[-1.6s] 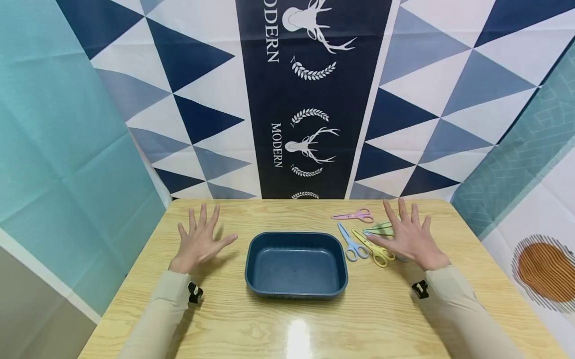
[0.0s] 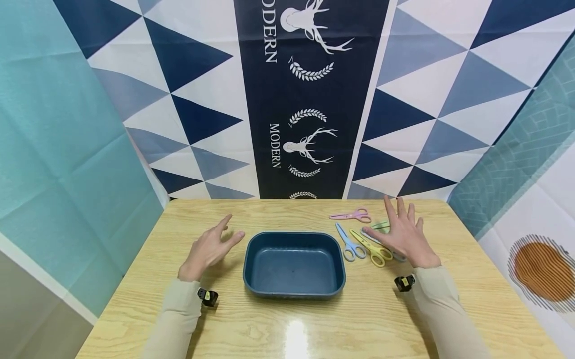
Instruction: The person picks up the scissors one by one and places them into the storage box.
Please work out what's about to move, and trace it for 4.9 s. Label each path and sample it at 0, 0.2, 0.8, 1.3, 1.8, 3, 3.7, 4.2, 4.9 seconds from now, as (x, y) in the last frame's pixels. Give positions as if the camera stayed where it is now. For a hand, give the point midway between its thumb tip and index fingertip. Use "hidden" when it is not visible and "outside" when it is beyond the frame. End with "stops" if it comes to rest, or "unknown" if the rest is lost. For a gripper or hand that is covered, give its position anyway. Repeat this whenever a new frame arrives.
left hand: (246, 224) (249, 228) (257, 234) (260, 242) (260, 243) (258, 253) stops

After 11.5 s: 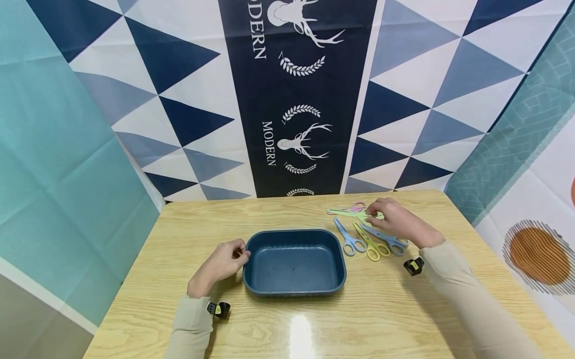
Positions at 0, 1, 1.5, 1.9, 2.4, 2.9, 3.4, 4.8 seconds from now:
light green scissors: (356, 213) (351, 216) (349, 217) (345, 218) (338, 217) (330, 218) (319, 220) (295, 229)
right hand: (375, 218) (371, 220) (369, 220) (364, 220) (357, 221) (349, 221) (338, 223) (315, 229)

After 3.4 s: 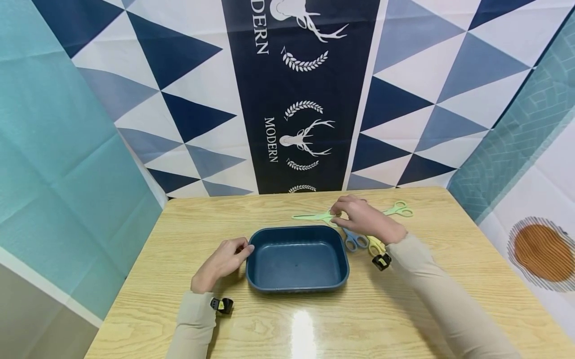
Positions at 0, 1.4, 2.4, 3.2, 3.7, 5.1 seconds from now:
light green scissors: (322, 216) (297, 226) (287, 233) (281, 241) (280, 250) (280, 260)
right hand: (341, 219) (317, 226) (306, 230) (299, 236) (296, 243) (295, 254)

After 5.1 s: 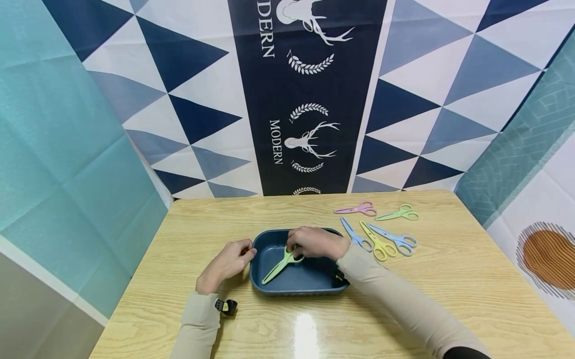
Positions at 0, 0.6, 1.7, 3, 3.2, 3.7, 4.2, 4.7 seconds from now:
right hand: (300, 256) (300, 259) (299, 252) (307, 214) (312, 209) (327, 201) (344, 194) (359, 187)

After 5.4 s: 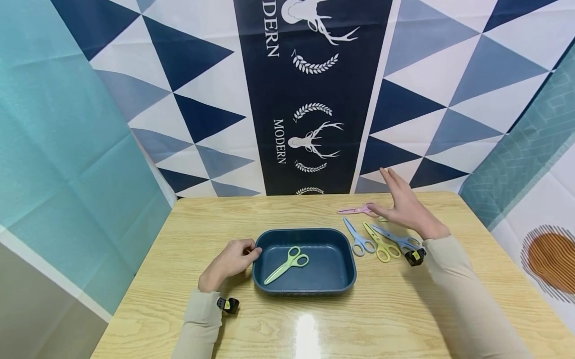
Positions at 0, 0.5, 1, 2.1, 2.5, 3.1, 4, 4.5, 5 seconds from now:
light green scissors: (383, 219) (383, 219) (383, 219) (383, 219) (383, 219) (399, 213) (398, 215) (398, 218) (401, 219)
right hand: (384, 187) (393, 189) (402, 188) (413, 201) (415, 207) (413, 211) (416, 212) (418, 214) (422, 218)

